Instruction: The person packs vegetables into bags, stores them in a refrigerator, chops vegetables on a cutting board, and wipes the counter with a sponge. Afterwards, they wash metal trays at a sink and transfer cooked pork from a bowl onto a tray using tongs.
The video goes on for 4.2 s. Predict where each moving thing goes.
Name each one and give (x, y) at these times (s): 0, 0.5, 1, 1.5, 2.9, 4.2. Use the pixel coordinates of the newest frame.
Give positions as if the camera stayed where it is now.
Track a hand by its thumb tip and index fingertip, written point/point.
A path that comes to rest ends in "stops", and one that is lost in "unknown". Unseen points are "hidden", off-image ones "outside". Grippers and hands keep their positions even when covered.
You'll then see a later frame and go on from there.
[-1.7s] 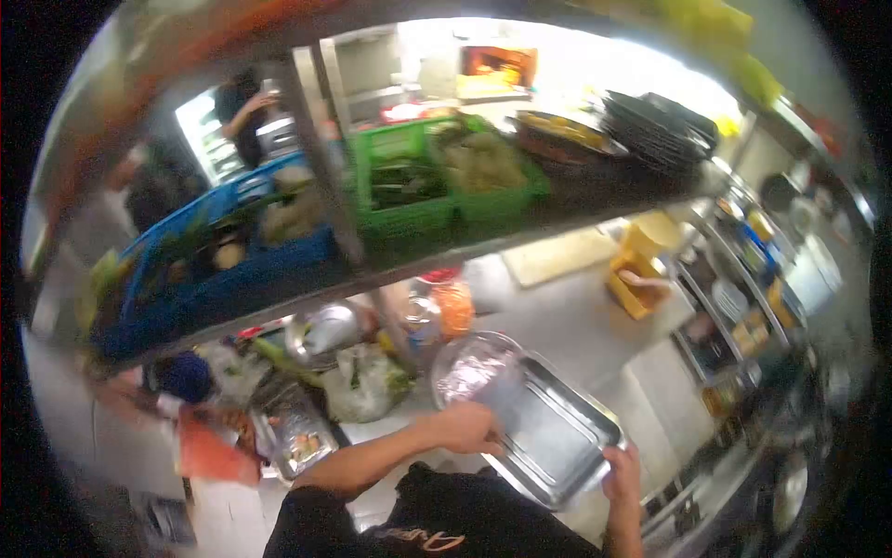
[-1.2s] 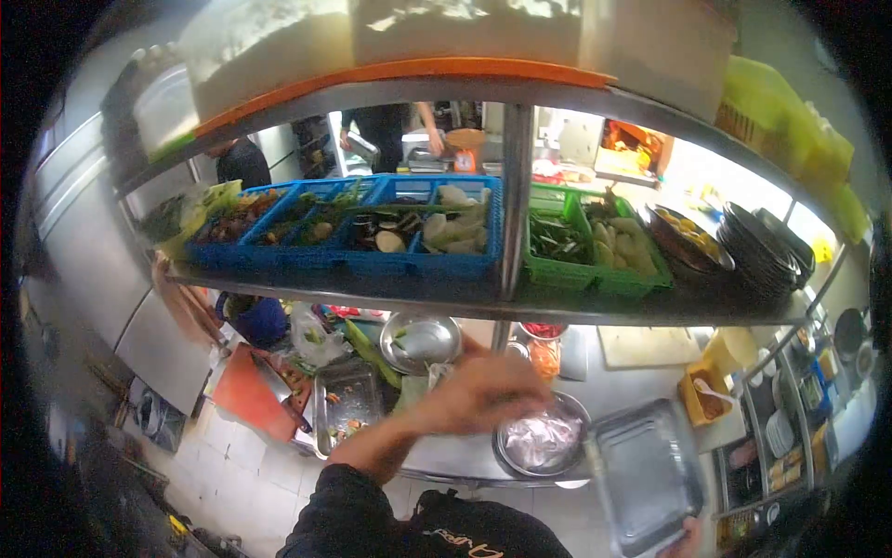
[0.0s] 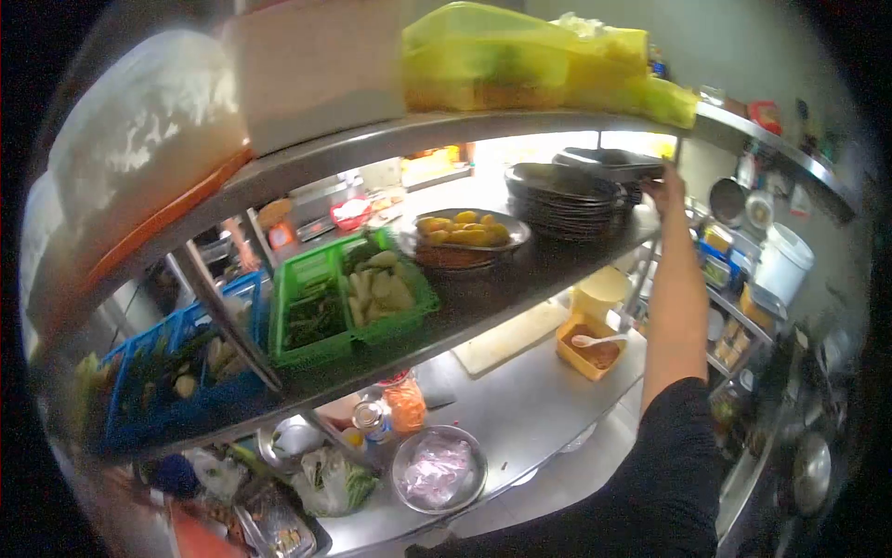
large kitchen knife: (212, 524) (212, 524) (212, 524) (212, 524) (199, 545) (203, 557)
right hand: (664, 155)/(656, 161) (653, 158)/(645, 159) (431, 483)/(421, 410) outside/(224, 544) outside outside

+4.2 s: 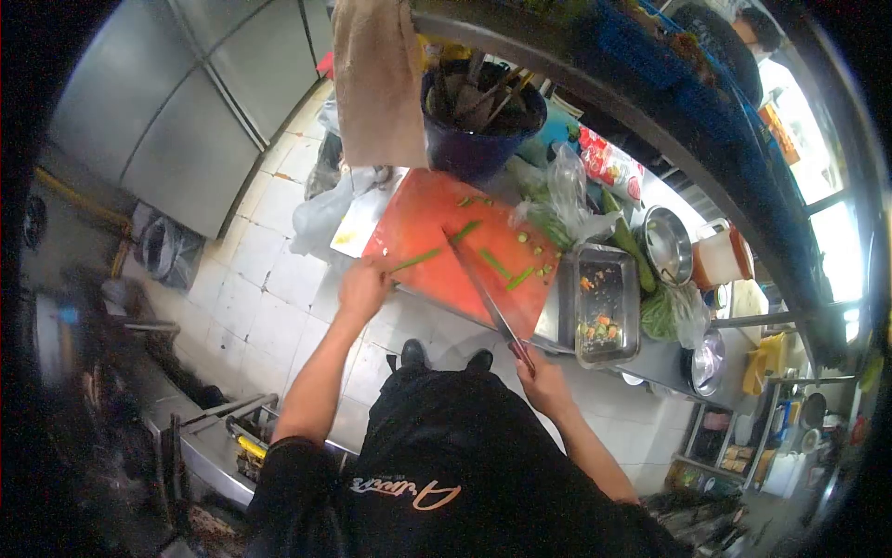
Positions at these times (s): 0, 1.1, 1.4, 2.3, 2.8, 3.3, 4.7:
long green bean: (422, 258) (470, 226) (508, 271) (686, 308) hidden hidden hidden
large kitchen knife: (488, 300) (532, 264) stops
clear bag of green pods: (560, 206) (560, 206) (560, 206) (560, 206) (560, 206) (569, 202) (662, 372)
small bag of green vegetables: (527, 177) hidden hidden hidden hidden hidden (552, 210)
left hand: (385, 275)/(383, 273) (463, 237)/(455, 231) (487, 263)/(484, 257) (585, 318)/(593, 297) (562, 316)/(554, 304) (593, 232)/(601, 194) (555, 225)/(558, 201)
right hand: (522, 362)/(522, 344) (556, 328)/(566, 306) (536, 297)/(534, 280) (684, 315)/(673, 311) (843, 306)/(845, 300) (694, 330)/(691, 324) (674, 376)/(674, 369)

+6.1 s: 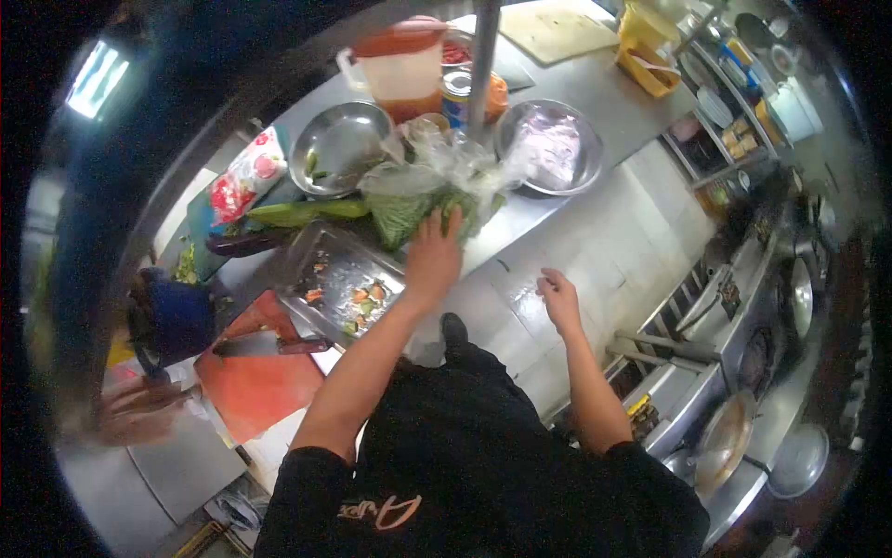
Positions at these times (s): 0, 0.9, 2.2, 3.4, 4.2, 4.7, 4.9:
large kitchen knife: (265, 345) (265, 345) (251, 302) stops
steel scrap tray: (341, 285) (341, 285) (341, 285) (446, 374) (404, 383) (428, 367) (435, 360)
left hand: (460, 248)/(450, 205) (218, 413)/(215, 408) (276, 345)/(265, 335) (270, 368)/(267, 366) (326, 311)/(323, 302) (361, 266)/(359, 256) (361, 260)/(358, 251)
right hand: (539, 281)/(541, 270) (278, 374)/(264, 358) (267, 347)/(253, 325) (477, 357)/(468, 347) (444, 374)/(431, 360) (475, 344)/(462, 333) (483, 336)/(470, 325)

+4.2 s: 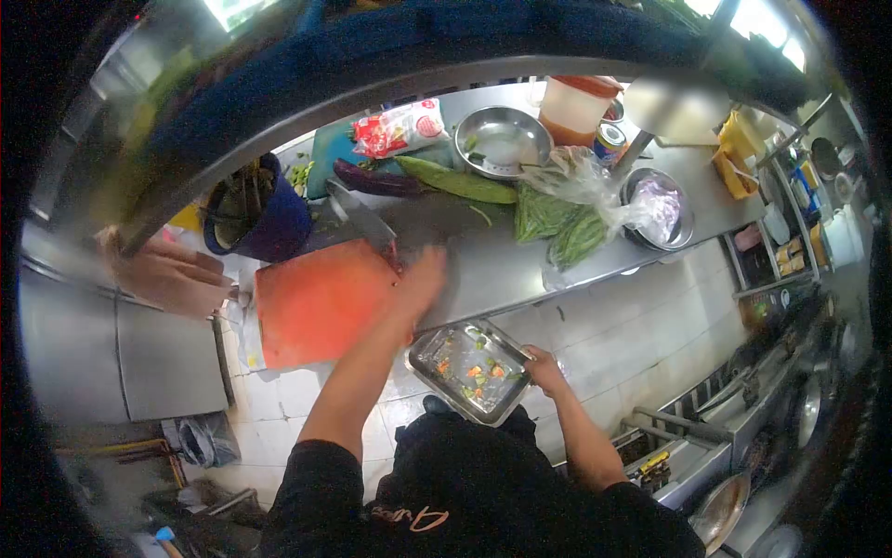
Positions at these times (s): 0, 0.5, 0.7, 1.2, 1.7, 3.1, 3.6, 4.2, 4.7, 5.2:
steel scrap tray: (471, 370) (502, 360) (510, 356) (582, 357) (485, 257) (457, 260) (450, 218) (429, 273) (303, 384) (217, 379)
round steel bowl: (503, 144) (503, 144) (503, 144) (503, 144) (503, 144) (500, 134) (445, 141) (504, 135) stops
small green bean scrap: (482, 215) (482, 215) (478, 216) (565, 317) hidden hidden hidden hidden hidden hidden
left hand: (441, 271)/(440, 262) (494, 243)/(493, 234) (491, 239)/(489, 232) (577, 330)/(561, 324) (478, 307)/(461, 312) (454, 302)/(446, 291) (446, 258)/(434, 242) (417, 326)/(412, 324) (295, 437)/(287, 420) (209, 419)/(205, 405)
right hand: (526, 365)/(516, 350) (559, 347)/(550, 335) (567, 344)/(557, 332) (635, 335)/(623, 328) (551, 243)/(555, 230) (551, 102)/(553, 96) (499, 128)/(482, 102) (547, 131)/(541, 125) (325, 231)/(313, 220) (327, 224)/(331, 220)

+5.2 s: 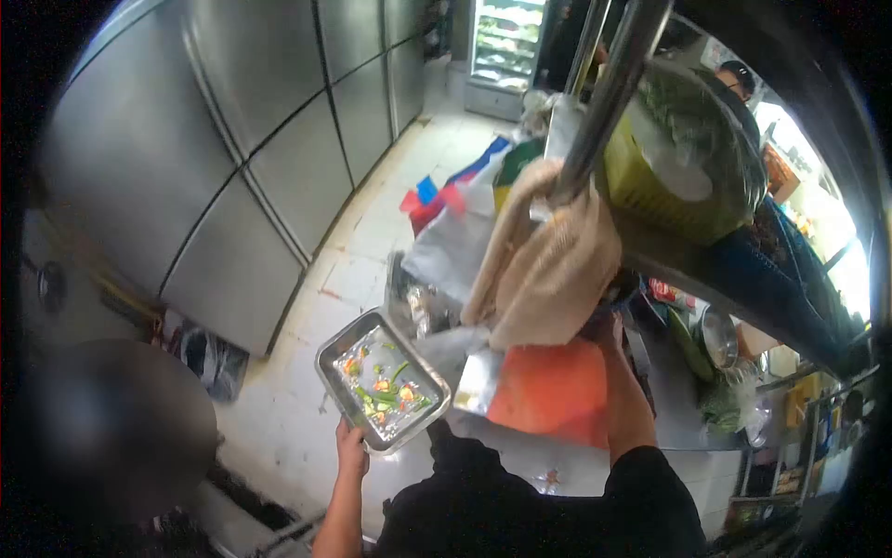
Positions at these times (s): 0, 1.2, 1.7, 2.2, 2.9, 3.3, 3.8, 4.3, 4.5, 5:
steel scrap tray: (382, 381) (395, 265) (408, 241) (413, 277) (379, 220) (488, 168) (575, 157) (645, 192) (664, 201) (689, 230)
left hand: (363, 429)/(360, 406) (378, 270)/(375, 274) (396, 223)/(399, 231) (367, 189)/(364, 190) (435, 158)/(436, 160) (502, 157)/(496, 169) (566, 141)/(572, 147) (639, 174)/(645, 184) (659, 183)/(665, 193) (686, 213)/(689, 224)
right hand: (592, 317)/(591, 314) (395, 332)/(393, 336) (388, 268)/(393, 273) (422, 312)/(427, 311) (371, 218)/(371, 225) (465, 156)/(468, 160) (589, 158)/(602, 165) (652, 256)/(673, 260) (658, 265)/(674, 268) (669, 266)/(673, 268)

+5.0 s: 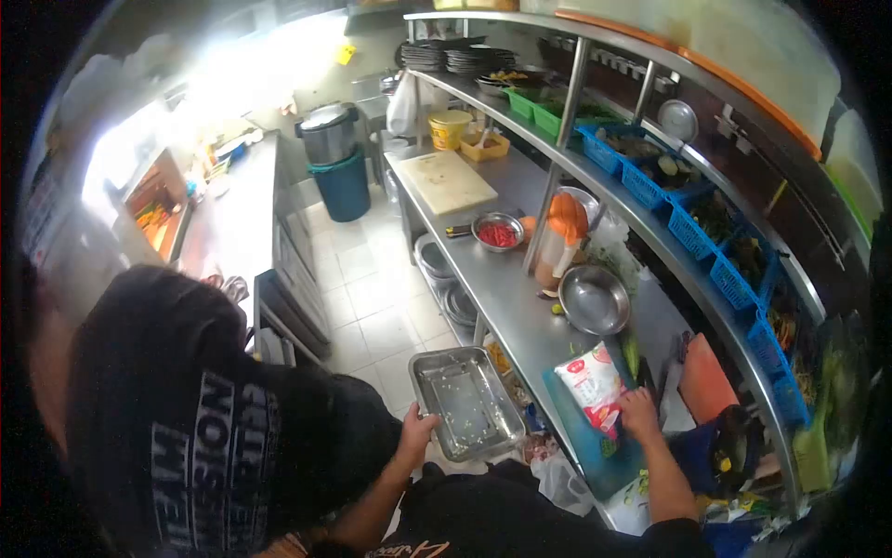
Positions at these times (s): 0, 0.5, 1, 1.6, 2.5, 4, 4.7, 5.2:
steel scrap tray: (466, 403) (464, 380) (472, 381) (468, 364) (466, 383) (487, 394) stops
red and white packet: (594, 388) (556, 318) (519, 245) (485, 251) (519, 253) stops
left hand: (435, 420)/(430, 403) (441, 395)/(431, 383) (449, 398)/(444, 385) (447, 379)/(437, 368) (444, 399)/(441, 385) (462, 403)/(463, 390) stops
right hand: (625, 408)/(618, 403) (574, 291)/(572, 287) (538, 242)/(536, 230) (504, 251)/(511, 255) (531, 299)/(544, 283) (576, 342)/(590, 330) (505, 380)/(522, 359) (493, 394)/(502, 368)

